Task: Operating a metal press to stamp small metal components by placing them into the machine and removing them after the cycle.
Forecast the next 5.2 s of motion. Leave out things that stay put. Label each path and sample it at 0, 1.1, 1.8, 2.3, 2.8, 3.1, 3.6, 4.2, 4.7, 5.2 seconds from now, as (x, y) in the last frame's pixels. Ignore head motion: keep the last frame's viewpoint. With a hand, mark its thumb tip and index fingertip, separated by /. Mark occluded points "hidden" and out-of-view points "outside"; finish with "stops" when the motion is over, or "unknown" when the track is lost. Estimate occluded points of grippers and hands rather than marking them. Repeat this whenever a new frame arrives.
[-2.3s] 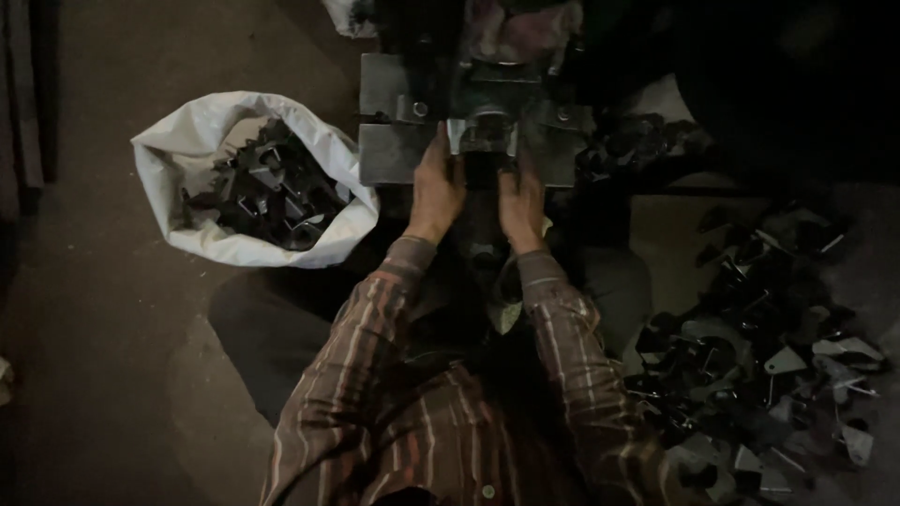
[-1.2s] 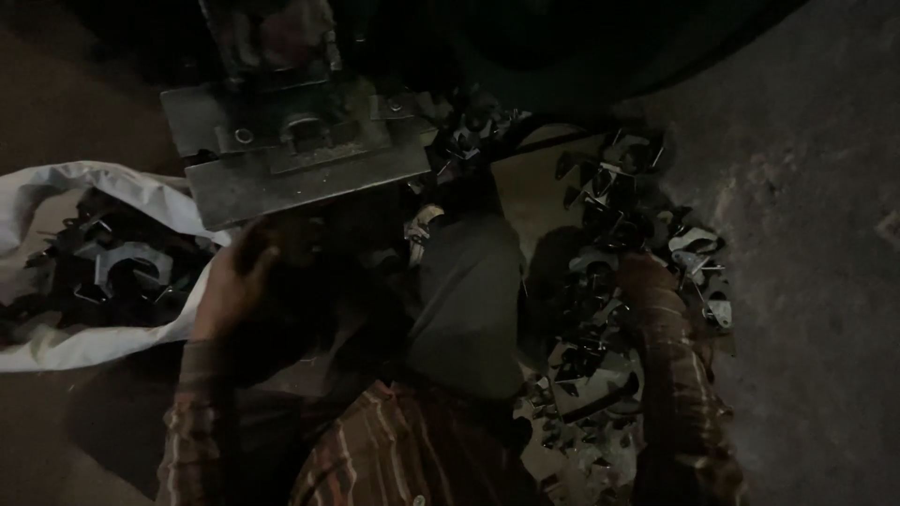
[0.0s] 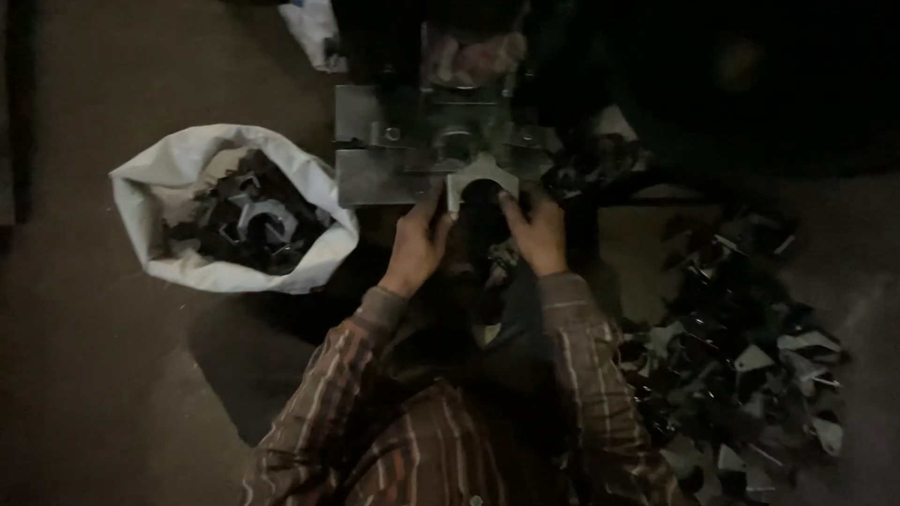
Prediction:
U-shaped metal bracket: (482, 176) (277, 208) stops
U-shaped metal bracket: hidden hidden hidden hidden (663, 287) (641, 288) (679, 302) (486, 206) (464, 147) (470, 146)
left hand: (459, 218)/(445, 179) (233, 209)/(236, 199) (355, 243)/(354, 221) (351, 252)/(347, 230) (392, 252)/(387, 228) (395, 264)/(387, 238) (429, 273)/(429, 248) (465, 233)/(450, 205) (447, 167)/(422, 134) (447, 164)/(421, 129)
right hand: (504, 198)/(517, 184) (674, 306)/(680, 299) (648, 312)/(660, 307) (678, 270)/(679, 283) (658, 299)/(677, 291) (648, 315)/(650, 314) (675, 311)/(678, 308) (478, 264)/(484, 248) (475, 196)/(500, 170) (481, 190)/(496, 160)

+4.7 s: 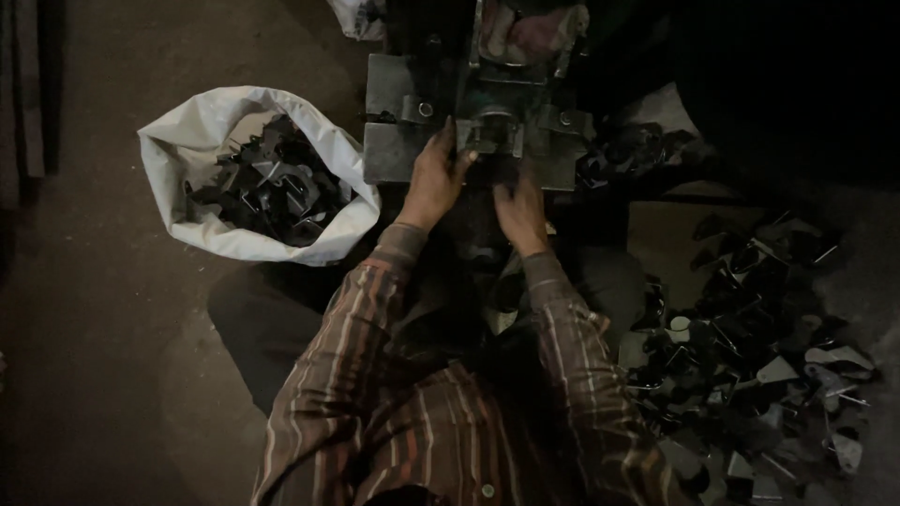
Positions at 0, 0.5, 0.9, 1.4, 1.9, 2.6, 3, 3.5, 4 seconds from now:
U-shaped metal bracket: (489, 132) (496, 131) (475, 148) (284, 211) (296, 202) (296, 202) (296, 202) hidden hidden
U-shaped metal bracket: hidden hidden hidden hidden (640, 298) (499, 156) (490, 132) (371, 161) (310, 206)
left hand: (471, 151)/(448, 114) (471, 148)/(447, 110) (441, 162)/(426, 140) (296, 242)/(279, 242) (349, 244)/(338, 221) (478, 196)/(467, 166) (459, 154)/(446, 113) (347, 167)/(347, 148) (395, 221)/(396, 202)
right hand: (497, 183)/(524, 158) (503, 177)/(521, 148) (504, 213)/(517, 174) (809, 358)/(793, 349) (640, 328)/(642, 336) (531, 192)/(541, 178) (505, 174)/(517, 167) (609, 235)/(615, 212) (688, 285)/(689, 277)

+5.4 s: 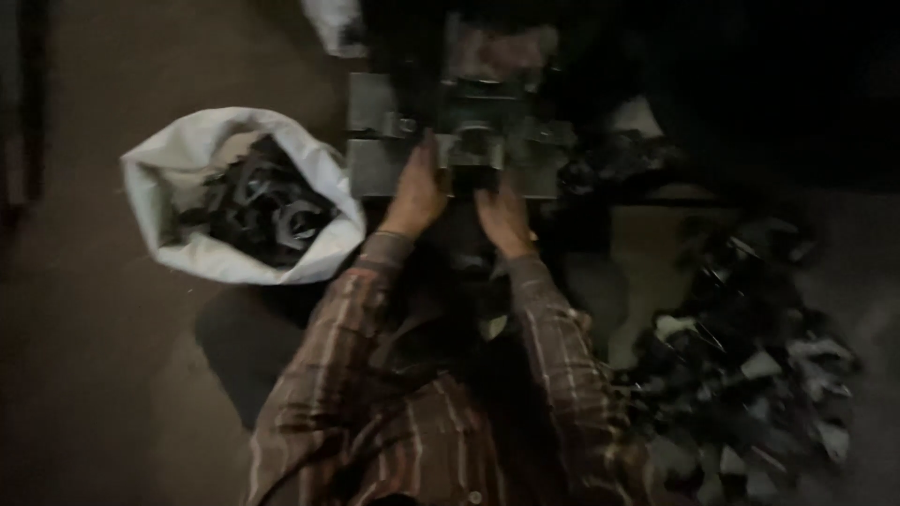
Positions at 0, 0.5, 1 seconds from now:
left hand: (446, 168)/(430, 130) (290, 198)/(283, 187) (408, 231)/(402, 207)
right hand: (481, 189)/(505, 164) (675, 285)/(692, 266) (754, 310)/(756, 329)

